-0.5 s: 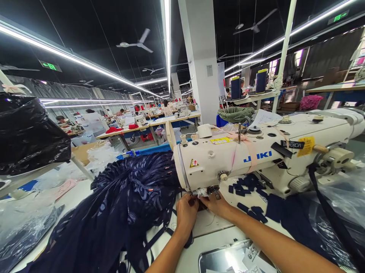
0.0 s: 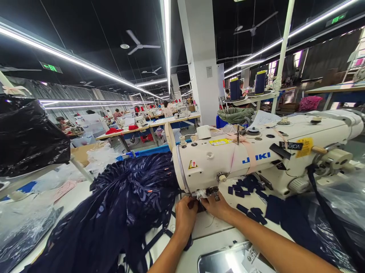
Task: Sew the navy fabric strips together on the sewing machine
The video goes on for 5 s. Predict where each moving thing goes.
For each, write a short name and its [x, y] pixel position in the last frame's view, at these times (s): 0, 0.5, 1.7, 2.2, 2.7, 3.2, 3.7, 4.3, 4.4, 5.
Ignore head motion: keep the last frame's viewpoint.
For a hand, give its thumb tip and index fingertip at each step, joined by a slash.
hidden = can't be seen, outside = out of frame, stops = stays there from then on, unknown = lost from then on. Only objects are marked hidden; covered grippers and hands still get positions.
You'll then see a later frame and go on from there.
navy fabric strip: [198, 206] [200, 204] [200, 213] [199, 212] [203, 210] [193, 202] [192, 203] [196, 205] stops
left hand: [194, 201]/[199, 204] [205, 216]/[210, 221] [205, 213]/[208, 219] [202, 211]/[205, 216] [201, 210]/[205, 214] [198, 211]/[203, 216] [192, 204]/[197, 207] [193, 201]/[197, 205] stops
right hand: [202, 199]/[199, 201] [199, 200]/[199, 203] [220, 212]/[220, 208] [214, 206]/[212, 206] [204, 210]/[212, 214] [211, 208]/[208, 214] [219, 201]/[220, 205] [202, 198]/[198, 201] stops

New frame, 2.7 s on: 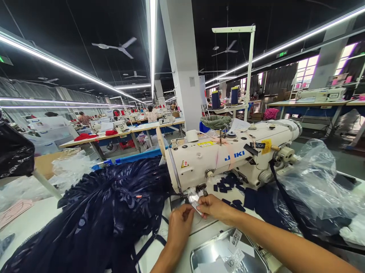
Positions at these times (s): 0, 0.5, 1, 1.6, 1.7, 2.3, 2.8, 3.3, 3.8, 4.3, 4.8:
navy fabric strip: [194, 209] [184, 203] [183, 205] [186, 206] stops
left hand: [192, 209]/[196, 212] [189, 211]/[194, 215] [183, 206]/[187, 208] [184, 203]/[187, 207] [184, 202]/[188, 205] stops
right hand: [194, 209]/[202, 211] [201, 207]/[198, 213] [207, 199]/[208, 202] [191, 199]/[188, 202] [192, 200]/[189, 203] [192, 201]/[189, 204] [190, 201]/[188, 203] [192, 201]/[189, 204] [192, 200]/[190, 204] [191, 200]/[189, 203] [191, 199]/[187, 200]

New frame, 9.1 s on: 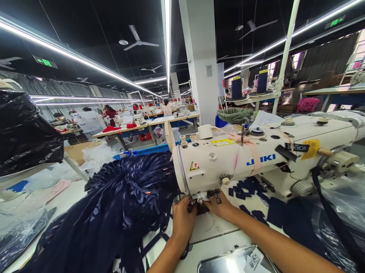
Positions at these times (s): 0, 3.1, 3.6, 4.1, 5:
navy fabric strip: [198, 208] [187, 193] [189, 192] [197, 203] [196, 205]

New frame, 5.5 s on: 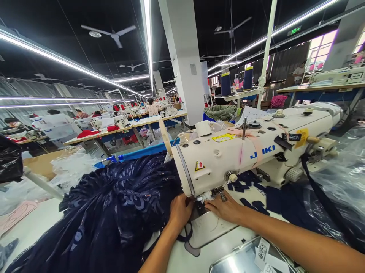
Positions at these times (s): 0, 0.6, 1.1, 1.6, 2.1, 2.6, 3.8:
navy fabric strip: [197, 206] [198, 204] [199, 204] [198, 206] [196, 205] [195, 203] [190, 250]
left hand: [189, 201]/[194, 200] [190, 200]/[193, 199] [189, 200]/[192, 200] [188, 200]/[191, 200] [188, 200]/[191, 199] [188, 200]/[192, 197] [193, 265]/[199, 240]
right hand: [206, 205]/[206, 201] [205, 204]/[201, 202] [205, 203]/[205, 202] [206, 198]/[204, 200] [211, 197]/[210, 204] [212, 196]/[215, 203] [215, 216]/[213, 211]

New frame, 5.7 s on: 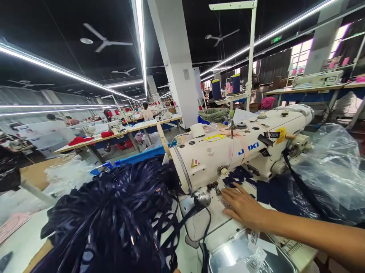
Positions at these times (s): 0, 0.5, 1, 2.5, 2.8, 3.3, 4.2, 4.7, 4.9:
navy fabric strip: [197, 208] [198, 199] hidden [204, 212] [206, 214] [207, 215] [204, 214] stops
bundle of navy patterned fabric: [108, 218] [108, 218] [108, 218] [108, 218] [108, 218] [108, 218] [108, 218] [108, 218] [119, 220]
small navy fabric tab: hidden hidden hidden hidden [206, 204] [204, 207] [200, 205] stops
right hand: [223, 213]/[216, 197] [194, 258]/[191, 254] [225, 176]/[225, 182] [221, 196]/[223, 200] [208, 203]/[208, 208] [206, 206]/[208, 212] [212, 207]/[202, 207] stops

